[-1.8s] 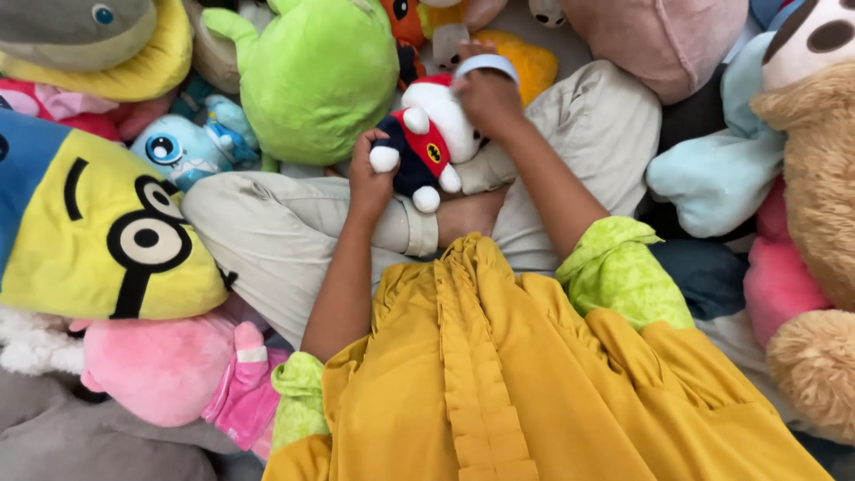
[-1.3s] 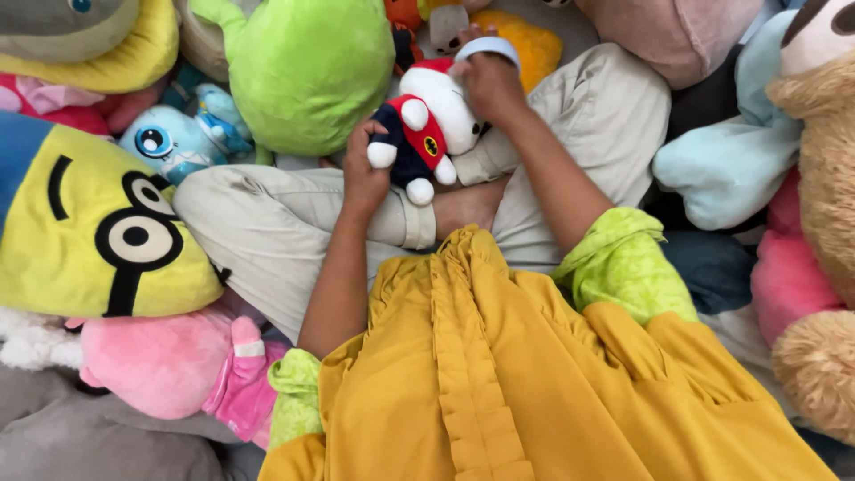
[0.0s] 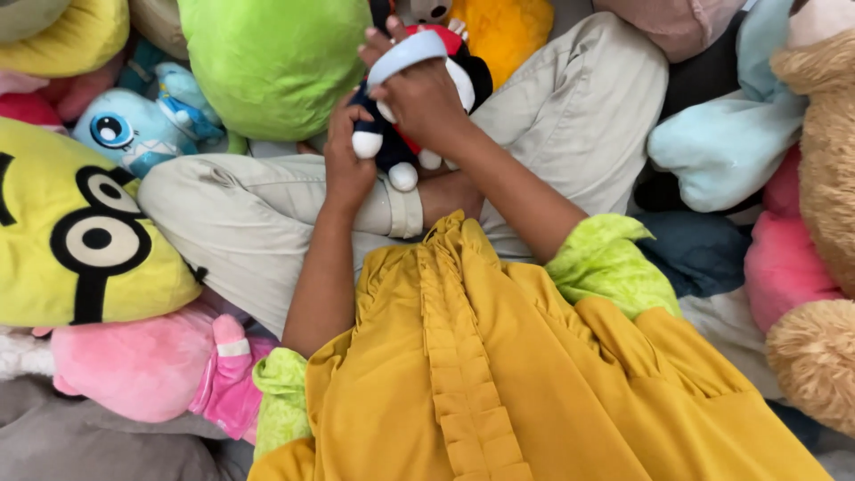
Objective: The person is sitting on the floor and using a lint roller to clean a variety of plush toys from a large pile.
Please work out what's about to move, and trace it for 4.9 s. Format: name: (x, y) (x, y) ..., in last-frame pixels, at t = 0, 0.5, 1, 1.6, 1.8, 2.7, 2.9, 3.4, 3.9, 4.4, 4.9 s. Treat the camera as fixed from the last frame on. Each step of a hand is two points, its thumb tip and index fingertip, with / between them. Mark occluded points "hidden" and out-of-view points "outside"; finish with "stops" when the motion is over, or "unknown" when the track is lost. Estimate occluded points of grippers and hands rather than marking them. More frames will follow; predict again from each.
small white plush dog with red-black cap and navy outfit: (417, 107) (404, 86) (404, 94) (401, 111) (411, 96) (408, 102) (395, 92) (405, 60) (414, 78) (415, 74) (408, 59)
pale blue lint brush with loop handle: (405, 60) (479, 29) (470, 35) (429, 49) (497, 27) (460, 28) (459, 40) (494, 5) (471, 37) (481, 38) (394, 96)
left hand: (371, 144)/(369, 124) (405, 147)/(407, 145) (394, 39)/(337, 9) (400, 83)/(372, 57) (408, 83)/(376, 60) (400, 93)/(372, 74) (401, 101)/(333, 56) (389, 120)/(354, 57) (447, 87)/(393, 2) (430, 75)/(398, 61) (347, 57)/(354, 27)
right hand: (376, 88)/(363, 51) outside (451, 41)/(455, 49) (408, 73)/(406, 64) (477, 26)/(480, 33) (440, 45)/(435, 29) (446, 38)/(449, 54) (473, 18)/outside (441, 49)/(463, 25) (444, 45)/(483, 4) (362, 117)/(347, 72)

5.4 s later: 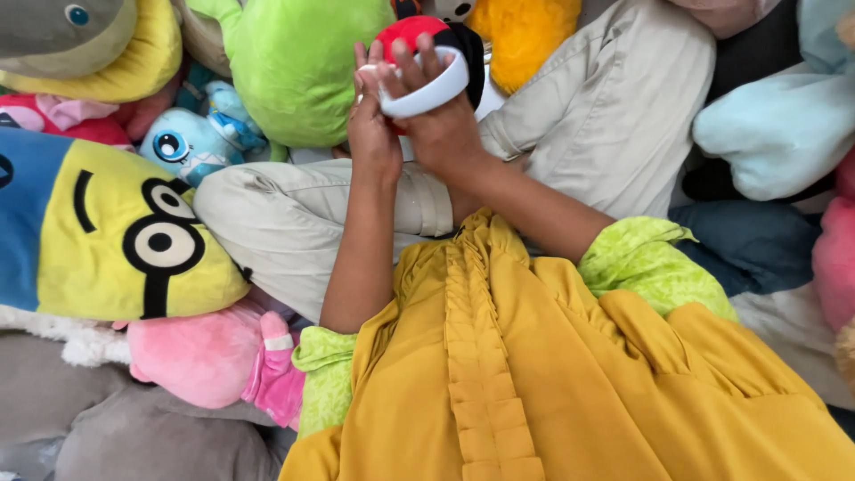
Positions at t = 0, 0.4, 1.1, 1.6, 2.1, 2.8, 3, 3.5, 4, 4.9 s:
small white plush dog with red-black cap and navy outfit: (425, 64) (421, 57) (415, 71) (425, 101) (439, 113) (439, 128) (432, 132) (441, 118) (411, 104) (424, 106)
pale blue lint brush with loop handle: (422, 87) (431, 83) (458, 63) (491, 42) (486, 46) (488, 53) (448, 73) (501, 50) (450, 81) (474, 67)
left hand: (359, 74)/(360, 46) (367, 69)/(357, 39) (368, 76)/(358, 45) (364, 73)/(388, 65) (433, 116)/(423, 98) (444, 144)/(431, 156) (444, 146)/(433, 155) (433, 120)/(414, 138) (370, 137)/(340, 95) (367, 132)/(377, 124)
right hand: (395, 106)/(378, 66) (402, 122)/(402, 86) (435, 76)/(440, 27) (471, 60)/(492, 2) (465, 64)/(465, 20) (457, 68)/(449, 32) (405, 107)/(416, 92) (473, 58)/(479, 71) (434, 115)/(436, 49) (475, 87)/(459, 44)

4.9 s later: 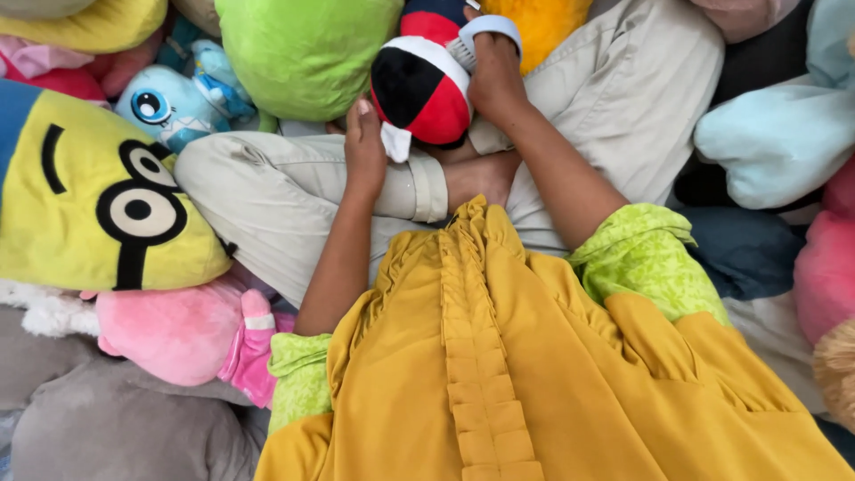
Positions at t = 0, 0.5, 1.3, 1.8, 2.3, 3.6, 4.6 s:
small white plush dog with red-black cap and navy outfit: (425, 80) (402, 86) (422, 95) (433, 101) (438, 95) (428, 63) (417, 58)
pale blue lint brush with loop handle: (482, 40) (466, 60) (483, 49) (486, 42) (508, 14) outside (498, 13)
left hand: (362, 107)/(373, 96) (367, 107)/(347, 72) (392, 145)/(392, 103) (405, 151)/(406, 107) (411, 154)/(417, 106) (435, 114)/(401, 28) (408, 110)/(376, 47)
right hand: (481, 62)/(468, 12) (462, 95)/(452, 56) (460, 69)/(463, 19) (474, 69)/(466, 5) (491, 46)/outside (489, 17)/outside (496, 40)/(491, 23)

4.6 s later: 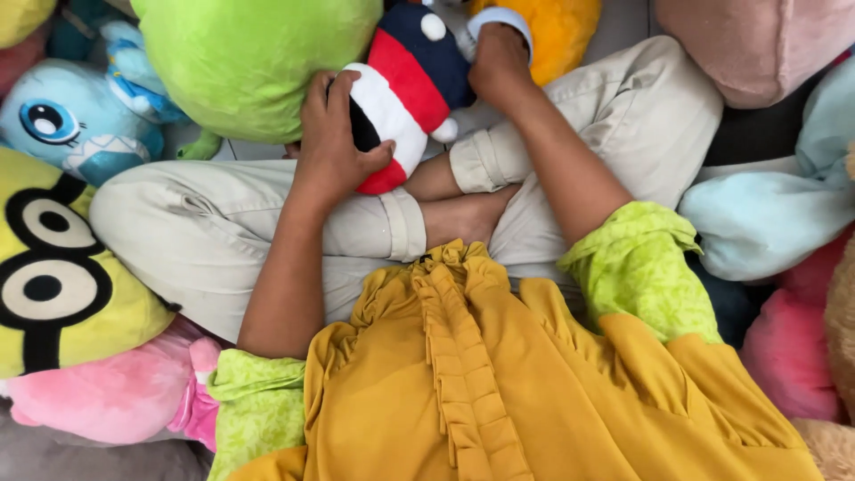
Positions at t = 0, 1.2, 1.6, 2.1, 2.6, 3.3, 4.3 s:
small white plush dog with red-black cap and navy outfit: (405, 94) (411, 99) (405, 122) (409, 117) (405, 113) (403, 141) (405, 138)
pale blue lint brush with loop handle: (492, 32) (497, 72) (480, 99) (487, 92) (480, 102) (475, 76) (505, 40)
left hand: (389, 148)/(358, 77) (405, 73)/(376, 16) (398, 113)/(370, 74) (381, 109)/(359, 70) (368, 108)/(348, 71) (380, 135)/(371, 91) (385, 142)/(360, 108)
right hand: (486, 62)/(482, 41) (455, 71)/(452, 53) (450, 98)/(444, 59) (465, 92)/(469, 39) (460, 103)/(466, 53) (465, 117)/(432, 81) (500, 79)/(492, 63)

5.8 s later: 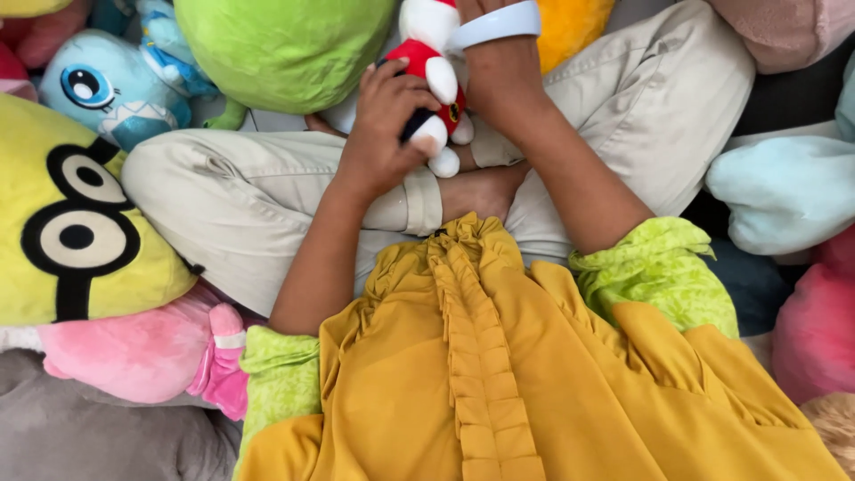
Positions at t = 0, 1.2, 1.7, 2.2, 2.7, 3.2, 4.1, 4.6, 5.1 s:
small white plush dog with red-black cap and navy outfit: (427, 83) (432, 68) (433, 70) (435, 70) (439, 73) (442, 76) (411, 56) (419, 60) (413, 64)
pale blue lint brush with loop handle: (492, 29) (484, 59) (504, 35) (509, 20) outside outside (510, 1) outside outside
left hand: (439, 143)/(436, 111) (421, 127)/(405, 50) (425, 132)/(416, 60) (431, 131)/(417, 73) (432, 140)/(425, 88) (444, 152)/(444, 93) (421, 113)/(384, 52) (422, 122)/(390, 64) (425, 130)/(396, 73)
right hand: (456, 50)/outside (440, 61)/(447, 52) (480, 35)/(470, 29) (479, 32)/outside (521, 23)/(520, 5) (494, 24)/(494, 20) (494, 27)/outside (510, 25)/outside (511, 20)/outside

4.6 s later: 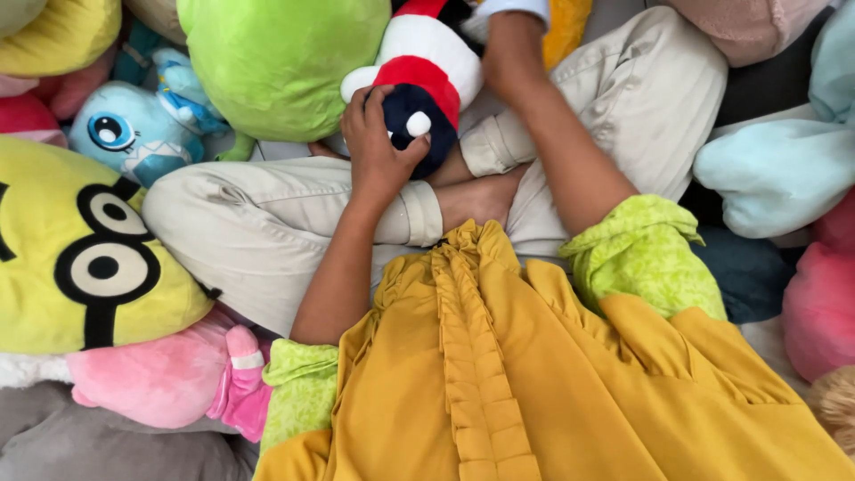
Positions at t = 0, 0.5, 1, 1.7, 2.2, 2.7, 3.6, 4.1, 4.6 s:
small white plush dog with red-black cap and navy outfit: (418, 83) (413, 87) (419, 81) (430, 62) (406, 119) (396, 112) (409, 106) (413, 111) (416, 109)
pale blue lint brush with loop handle: (502, 13) (487, 10) outside outside (461, 86) (437, 69) (477, 36) (484, 34) (456, 24)
left hand: (425, 138)/(392, 89) (429, 145)/(398, 96) (436, 149)/(407, 99) (436, 167)/(409, 123) (435, 127)/(407, 59) (395, 88)/(397, 75) (393, 88)/(395, 67) (395, 87)/(398, 70) (409, 90)/(410, 75)
right hand: (498, 45)/(492, 18) (499, 41)/(489, 22) (481, 24)/(475, 10) (488, 28)/outside (417, 129)/(406, 92) (398, 97)/(404, 11) (430, 54)/outside (449, 34)/(448, 54) (429, 27)/(436, 52)

